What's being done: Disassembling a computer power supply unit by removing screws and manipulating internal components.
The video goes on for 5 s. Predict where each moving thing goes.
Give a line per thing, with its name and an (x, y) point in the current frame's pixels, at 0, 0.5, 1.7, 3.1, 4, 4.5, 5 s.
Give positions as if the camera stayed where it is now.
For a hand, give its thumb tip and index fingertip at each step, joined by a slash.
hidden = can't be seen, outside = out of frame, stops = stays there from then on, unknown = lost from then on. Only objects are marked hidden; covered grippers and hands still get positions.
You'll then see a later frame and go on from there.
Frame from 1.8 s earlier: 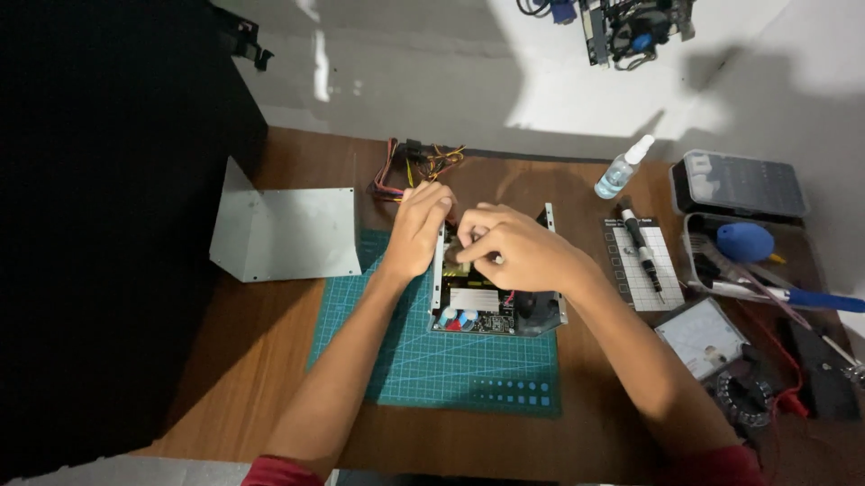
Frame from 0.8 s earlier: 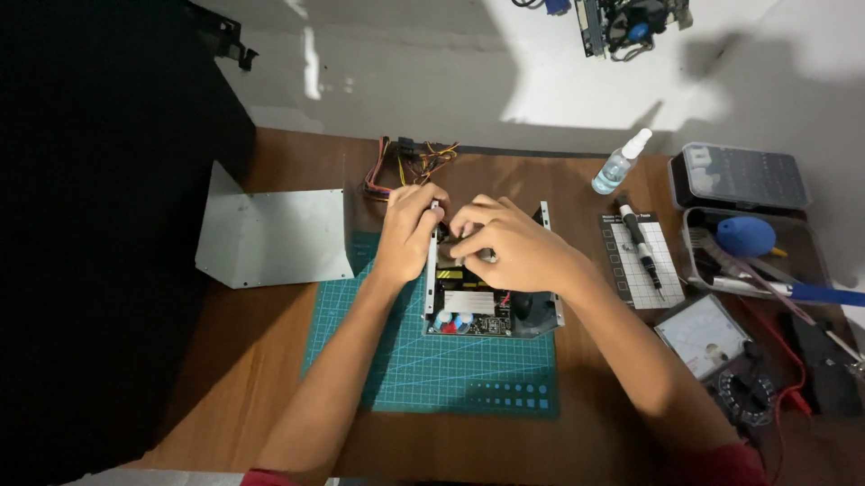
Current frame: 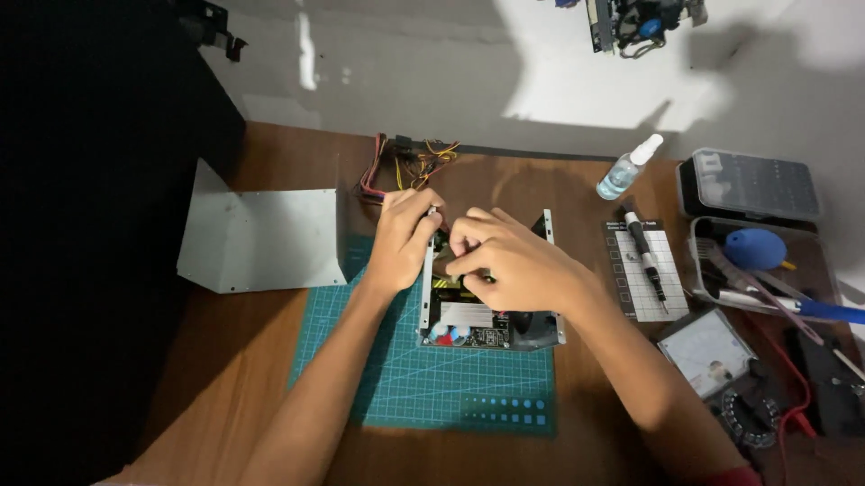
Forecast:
right hand: (472, 273)/(470, 284) (468, 263)/(455, 271) (467, 266)/(456, 276) (454, 271)/(447, 279) (459, 268)/(458, 278) (478, 247)/(454, 271) (476, 247)/(470, 274)

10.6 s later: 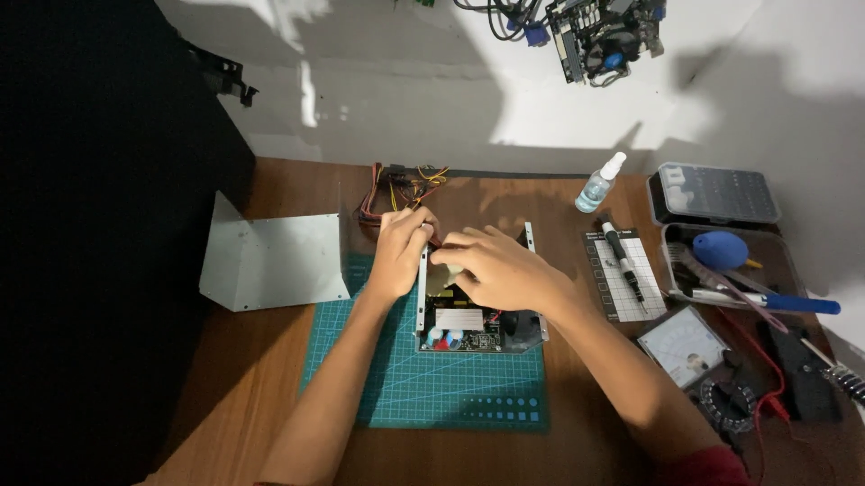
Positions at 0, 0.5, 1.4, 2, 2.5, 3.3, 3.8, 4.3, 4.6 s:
small pale yellow cloth: (442, 277) (443, 277) (441, 280) (448, 282) (455, 276) (459, 277) (453, 280) (467, 282) (445, 270)
right hand: (465, 273)/(432, 266) (464, 269)/(441, 276) (457, 265)/(440, 275) (458, 265)/(453, 276) (456, 285)/(447, 276) (450, 277)/(468, 286) (465, 279)/(452, 267) (487, 287)/(466, 265) (460, 283)/(448, 271)

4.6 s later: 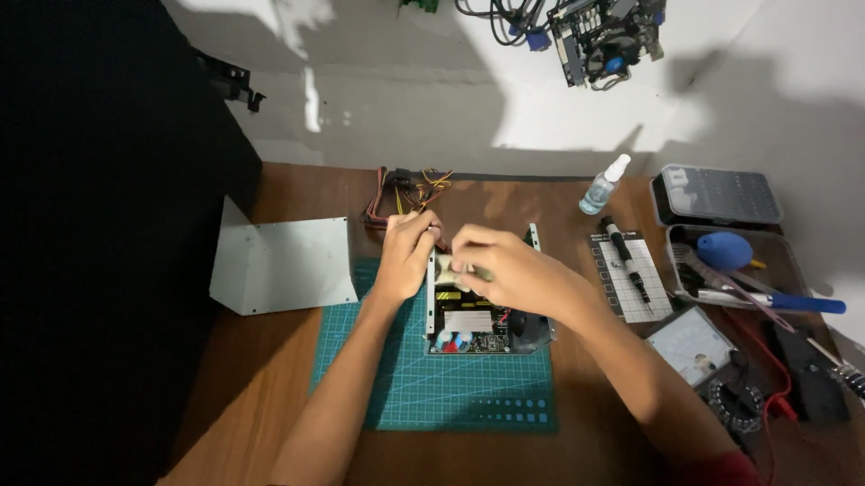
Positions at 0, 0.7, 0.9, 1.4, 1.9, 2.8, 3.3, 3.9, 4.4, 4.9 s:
right hand: (468, 285)/(456, 273) (462, 274)/(440, 261) (449, 280)/(446, 277) (453, 277)/(444, 266) (464, 280)/(446, 259) (469, 278)/(459, 267) (467, 280)/(450, 267) (465, 281)/(454, 268) (472, 281)/(454, 266) (474, 276)/(463, 269)

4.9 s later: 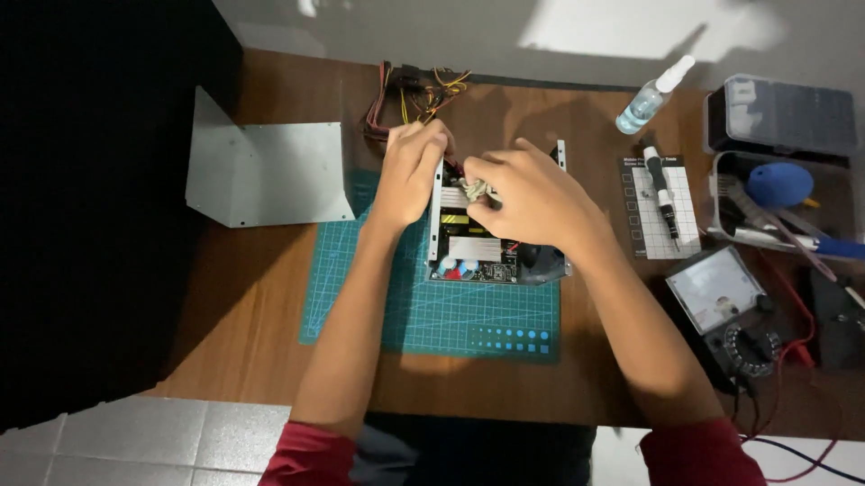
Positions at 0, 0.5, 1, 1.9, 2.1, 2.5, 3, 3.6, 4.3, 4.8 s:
small pale yellow cloth: (477, 190) (478, 191) (480, 191) (468, 195) (467, 197) (463, 197) stops
right hand: (486, 198)/(474, 189) (487, 200)/(469, 185) (486, 200)/(471, 185) (468, 207)/(464, 199) (468, 211)/(469, 208) (471, 209)/(474, 209) (474, 210)/(479, 214) (477, 205)/(473, 217) (480, 200)/(477, 210) (484, 192)/(477, 201)

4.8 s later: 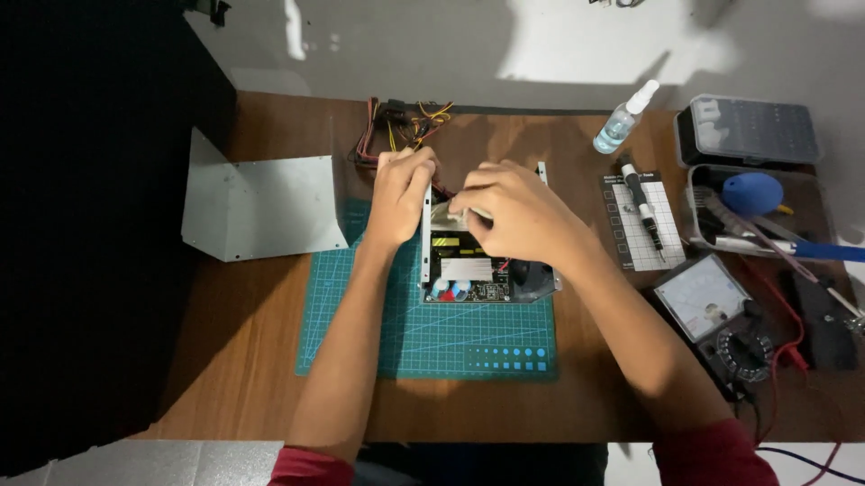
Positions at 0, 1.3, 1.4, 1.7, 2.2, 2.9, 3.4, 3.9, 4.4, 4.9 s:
small pale yellow cloth: (447, 216) (447, 213) (447, 203) (446, 209) (444, 222) (465, 241) (465, 240) (464, 239) (464, 238) (457, 238)
right hand: (471, 213)/(465, 222) (468, 217)/(462, 224) (468, 216)/(461, 221) (461, 222)/(457, 225) (457, 227)/(448, 231) (473, 232)/(452, 188) (478, 231)/(472, 213) (473, 231)/(469, 200) (474, 234)/(462, 206) (470, 234)/(467, 209)

